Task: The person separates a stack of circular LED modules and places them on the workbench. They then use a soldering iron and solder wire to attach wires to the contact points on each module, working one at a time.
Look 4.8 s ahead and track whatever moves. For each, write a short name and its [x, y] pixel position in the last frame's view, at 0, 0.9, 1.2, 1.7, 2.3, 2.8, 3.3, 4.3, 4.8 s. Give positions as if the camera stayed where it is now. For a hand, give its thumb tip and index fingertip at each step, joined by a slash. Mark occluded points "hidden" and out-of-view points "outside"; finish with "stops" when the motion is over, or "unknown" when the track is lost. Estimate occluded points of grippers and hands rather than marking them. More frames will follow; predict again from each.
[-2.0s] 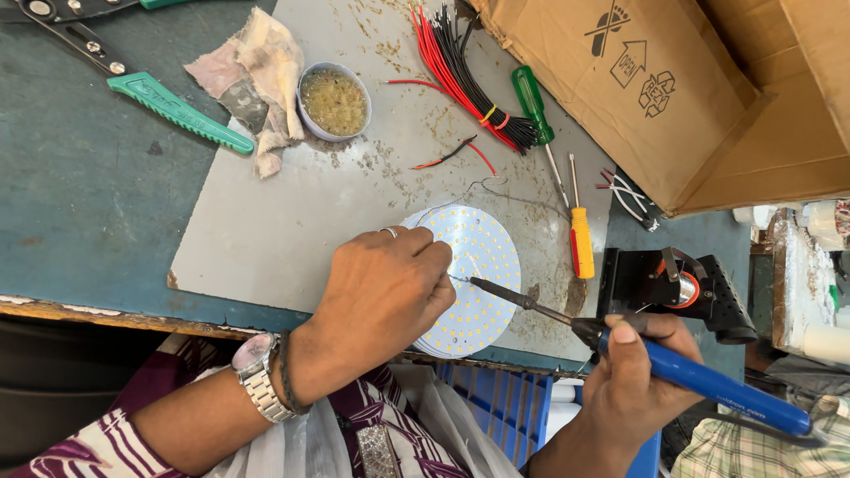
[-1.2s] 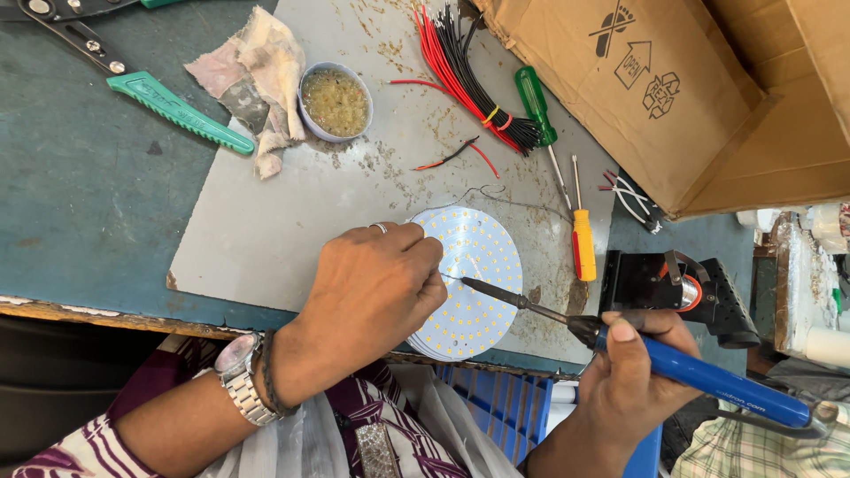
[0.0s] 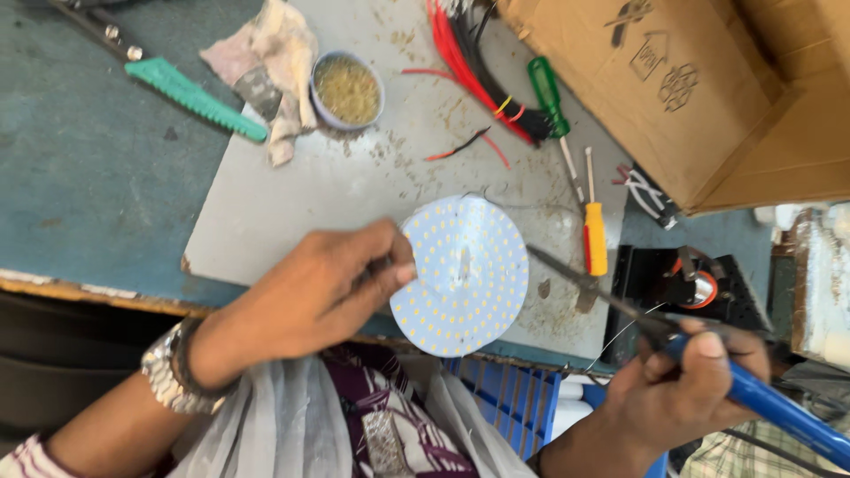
blue soldering iron: [697, 357] [719, 377] [675, 365] [641, 351] [631, 350] [632, 358] [632, 353] [641, 352] [633, 342]
solder wire strand: [465, 197] hidden hidden [440, 182] [443, 187] [441, 180] [441, 182] [431, 181] [447, 222]
round white LED module: [460, 276] [477, 78] [454, 97] stops
left hand: [409, 276]/[402, 267] [490, 139]/[473, 143] [461, 245]/[450, 235] [456, 256]/[445, 255] [456, 262]/[447, 264] [455, 249]/[442, 251] [450, 260]/[439, 261] [446, 246]/[429, 238] [440, 227]/[423, 223]
right hand: [715, 342]/[703, 344] [757, 381]/[725, 375] [690, 355]/[684, 355] [632, 328]/[634, 329] [622, 326]/[623, 332] [622, 335]/[623, 341] [625, 329]/[628, 334] [632, 327]/[639, 334] [617, 317]/[616, 322]

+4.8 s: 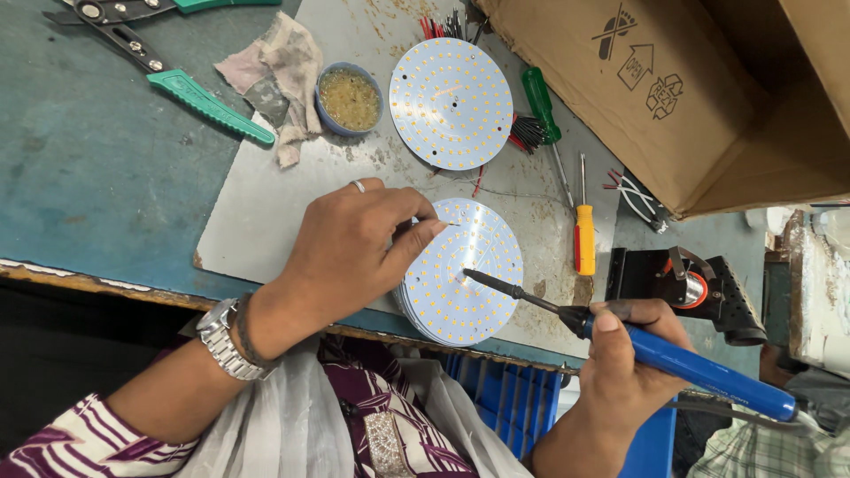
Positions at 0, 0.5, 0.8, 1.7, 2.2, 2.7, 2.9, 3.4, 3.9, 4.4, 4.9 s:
blue soldering iron: [627, 340] [635, 333] [632, 329] [648, 336] [627, 327] [652, 341] [697, 366] [749, 384] [720, 386] [728, 401] [716, 380]
solder wire strand: [445, 223] [446, 202] [444, 203] [422, 251] [424, 241] hidden hidden hidden [487, 162] [416, 206] [324, 263]
round white LED module: [462, 271] [462, 271] [462, 271] [462, 271] [462, 271] [462, 271] [463, 270] [507, 114] [496, 87] stops
left hand: [438, 228]/[421, 225] [439, 236]/[427, 231] [434, 244]/[420, 241] [431, 241]/[420, 237] [435, 251]/[411, 229] [435, 248]/[412, 232] [435, 239]/[423, 213] [449, 82]/[443, 90] [441, 125]/[473, 134] [249, 283]/[302, 192] [186, 272]/[205, 232]
right hand: [610, 315]/[610, 321] [625, 311]/[621, 317] [618, 306]/[616, 311] [641, 314]/[637, 323] [613, 306]/[609, 311] [652, 326]/[658, 326] [704, 344]/[693, 342] [785, 439]/[711, 424] [754, 412]/[723, 378] [759, 430]/[723, 388] [739, 402]/[706, 365]

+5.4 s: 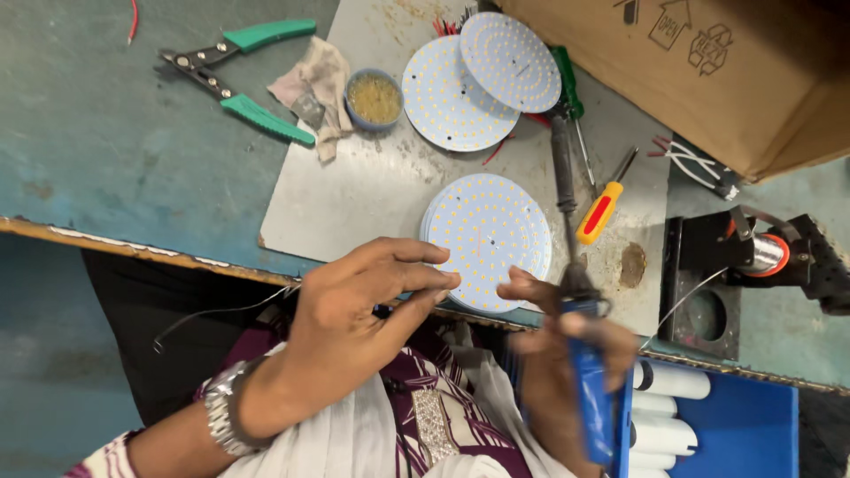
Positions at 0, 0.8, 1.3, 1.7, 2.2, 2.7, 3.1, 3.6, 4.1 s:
blue soldering iron: [582, 319] [631, 278] [661, 283] [721, 323] [704, 306] [702, 302] [701, 303] [721, 318] [716, 315]
solder wire strand: [272, 297] [306, 318] [280, 281] [304, 277] [308, 284] [309, 286] [309, 285] [314, 287] [317, 288]
left hand: [434, 293]/[446, 274] [481, 290]/[480, 294] [430, 286]/[423, 275] [462, 267]/[450, 261] [463, 280]/[454, 273] [466, 282]/[455, 275] [468, 287]/[458, 281] [472, 296]/[468, 283] [476, 296]/[473, 280]
right hand: [527, 347]/[579, 318] [522, 297]/[616, 284] [586, 298]/[651, 278] [751, 341]/[743, 308] [706, 295]/[698, 288] [689, 286]/[682, 284] [687, 286]/[681, 285] [716, 303]/[706, 301] [705, 302]/[694, 300]

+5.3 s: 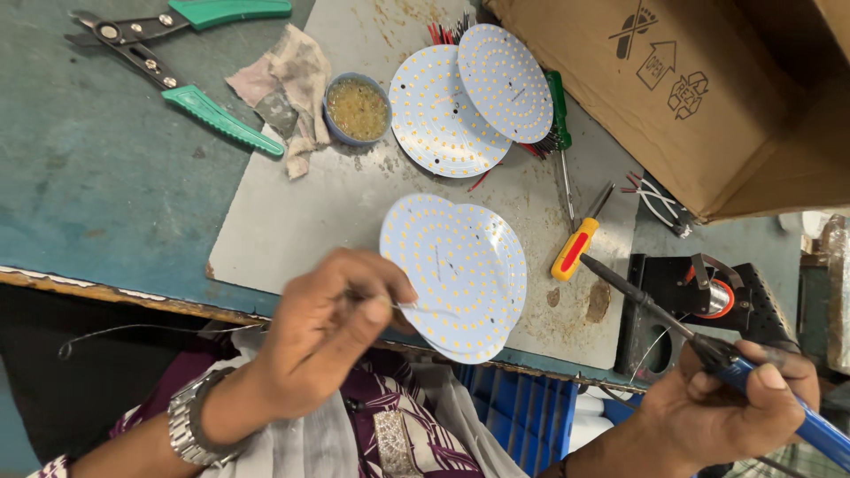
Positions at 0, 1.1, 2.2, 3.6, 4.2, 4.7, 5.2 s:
blue soldering iron: [741, 374] [727, 364] [741, 378] [659, 364] [658, 368] [653, 366] [674, 371]
solder wire strand: [239, 328] [410, 274] [400, 204] [294, 290] [283, 294] [291, 297] [253, 330]
round white LED module: [445, 272] [439, 285] [510, 71] [414, 96] stops
left hand: [378, 308]/[386, 305] [388, 269]/[385, 262] [490, 97]/[477, 102] [449, 319]/[444, 308] [436, 326]/[426, 318] [445, 321]/[441, 313] [413, 375]/[407, 365]
right hand: [781, 378]/[751, 374] [759, 370]/[734, 366] [780, 391]/[749, 384] [659, 360]/[652, 344] [658, 364]/[652, 350] [650, 360]/[637, 345] [682, 368]/[670, 355]

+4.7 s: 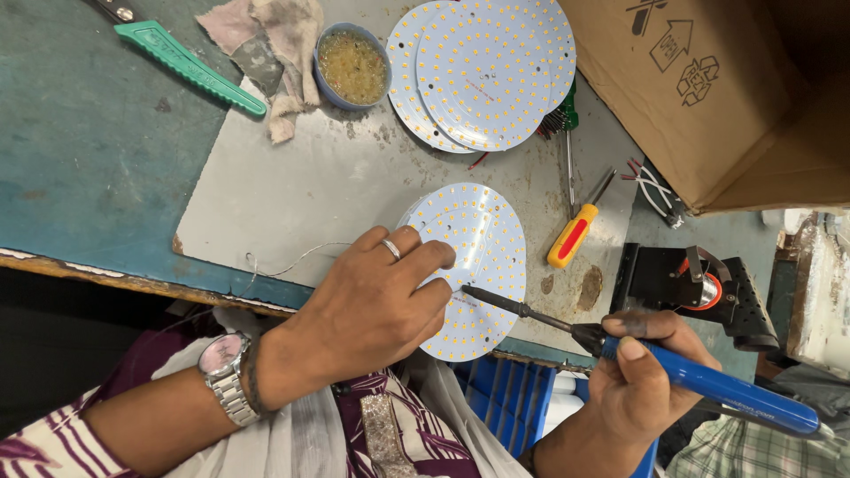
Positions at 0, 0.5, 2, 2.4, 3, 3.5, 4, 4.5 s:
blue soldering iron: [640, 356] [659, 361] [688, 365] [646, 336] [628, 307] [651, 321] [633, 322] [631, 321]
solder wire strand: [270, 274] [226, 309] hidden [274, 280] [310, 268] stops
left hand: [435, 305]/[431, 297] [400, 360]/[394, 349] [463, 226]/[454, 217] [440, 286]/[435, 275] [436, 278]/[427, 273] [440, 282]/[432, 274] [442, 286]/[436, 277] [445, 278]/[438, 273]
right hand: [638, 350]/[625, 334] [667, 358]/[656, 345] [710, 366]/[696, 359] [654, 333]/[645, 322] [629, 296]/[624, 287] [653, 309]/[641, 302] [629, 310]/[625, 303] [631, 310]/[625, 305]

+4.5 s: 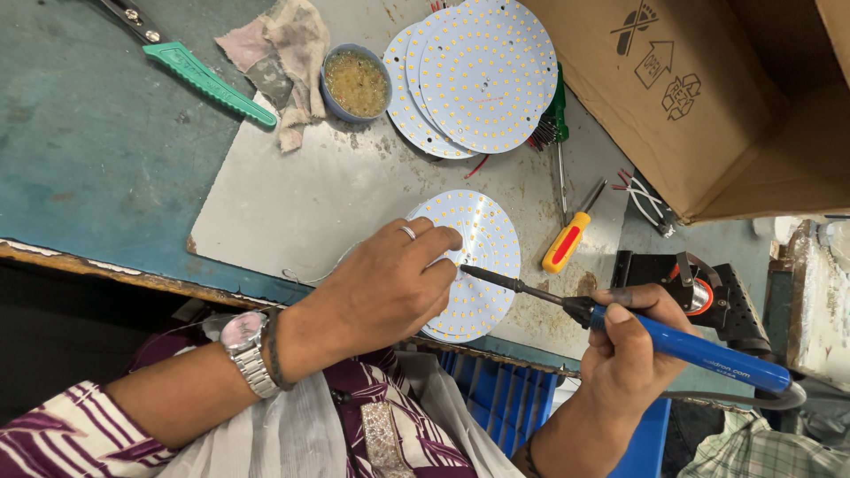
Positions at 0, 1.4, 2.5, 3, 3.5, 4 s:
blue soldering iron: [624, 325] [661, 344] [705, 378] [630, 340] [613, 329] [618, 328]
solder wire strand: [319, 276] [231, 254] hidden [291, 251] [295, 261] [302, 261]
round white LED module: [458, 266] [455, 262] [532, 62] [483, 85] stops
left hand: [443, 284]/[437, 278] [402, 259]/[399, 247] [511, 49]/[502, 62] [449, 276]/[445, 263] [435, 282]/[431, 276] [441, 278]/[440, 272]
right hand: [623, 314]/[618, 309] [674, 341]/[664, 325] [732, 382]/[714, 370] [635, 335]/[625, 324] [607, 320]/[604, 310] [602, 315]/[597, 305]

